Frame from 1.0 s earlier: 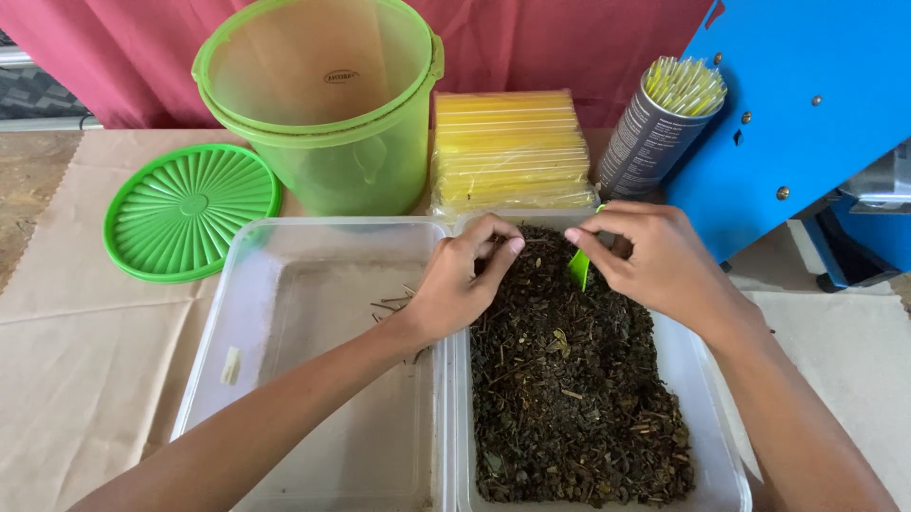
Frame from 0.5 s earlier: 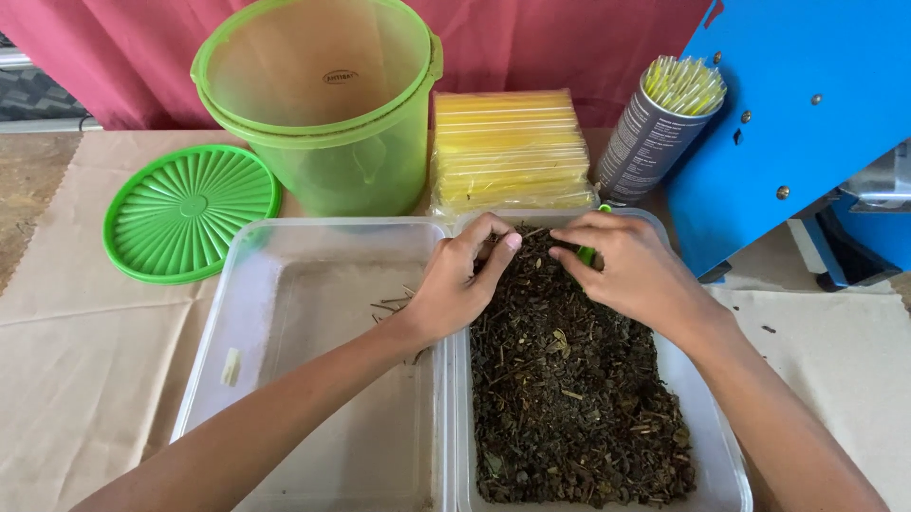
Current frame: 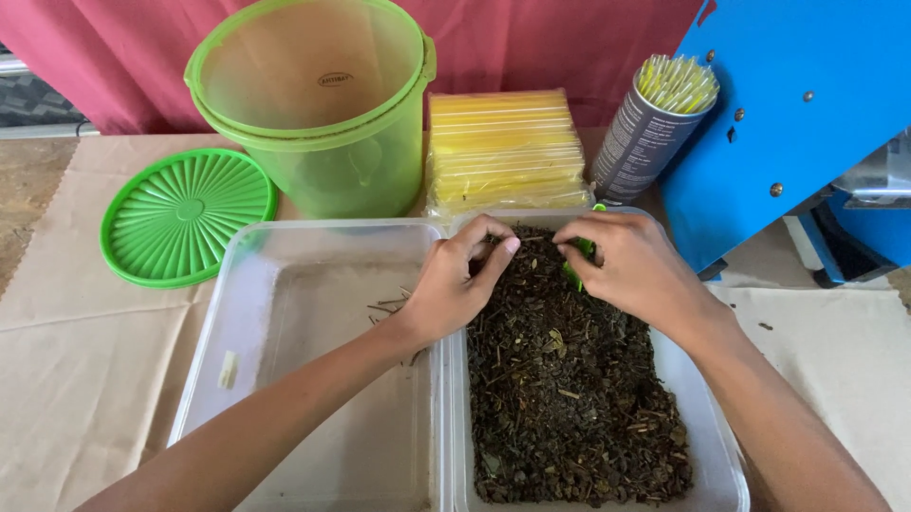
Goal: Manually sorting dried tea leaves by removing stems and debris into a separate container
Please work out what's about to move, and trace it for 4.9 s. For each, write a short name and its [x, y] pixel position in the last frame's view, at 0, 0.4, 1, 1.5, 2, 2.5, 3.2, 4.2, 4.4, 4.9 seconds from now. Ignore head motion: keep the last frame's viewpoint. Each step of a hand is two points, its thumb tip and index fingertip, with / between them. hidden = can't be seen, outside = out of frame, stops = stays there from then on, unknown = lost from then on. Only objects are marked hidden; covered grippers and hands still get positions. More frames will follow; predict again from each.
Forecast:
small green plastic spoon: [582, 250] [590, 223] [582, 249] [585, 247] [584, 248] [583, 250] [582, 252] [580, 259] stops
thin brown tea stem: hidden [530, 243] [537, 248] [543, 252] [544, 255] [539, 263] [540, 262] [537, 277] stops
left hand: [508, 247]/[514, 249] [511, 248]/[515, 248] [516, 255]/[518, 249] [520, 263]/[524, 257] [520, 265]/[523, 258] [522, 266]/[526, 261] [530, 262]/[536, 260] [523, 281]/[530, 277] stops
right hand: [565, 248]/[554, 243] [561, 249]/[531, 244] [579, 233]/[565, 227] [572, 250]/[563, 240] [566, 249]/[551, 246] [556, 255]/[544, 257] [557, 262]/[554, 268] [558, 276]/[547, 281] stops

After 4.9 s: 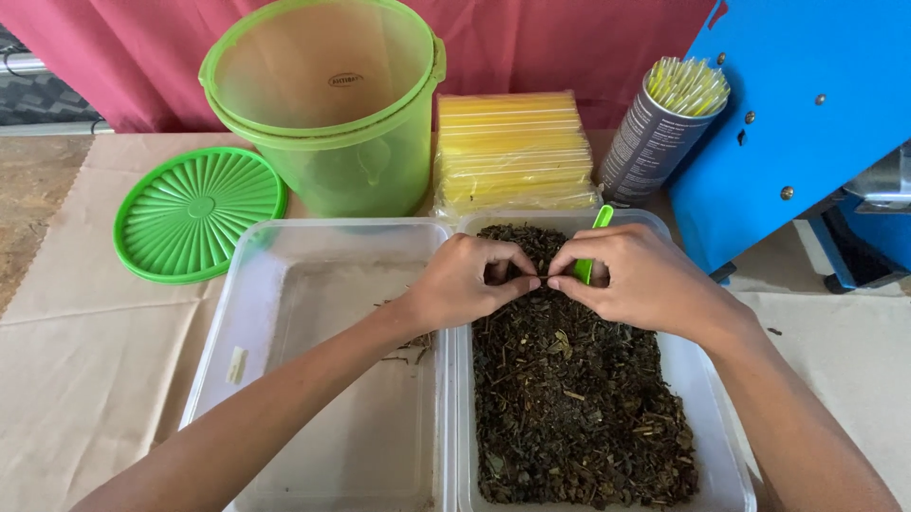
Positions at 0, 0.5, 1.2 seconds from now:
small green plastic spoon: [585, 259] [588, 258] [600, 240]
thin brown tea stem: [544, 277] [545, 274] [540, 258]
left hand: [530, 281]/[534, 278] [533, 275]/[539, 275] [529, 261]/[536, 260]
right hand: [563, 279]/[552, 282] [565, 274]/[552, 281] [578, 269]/[565, 246]

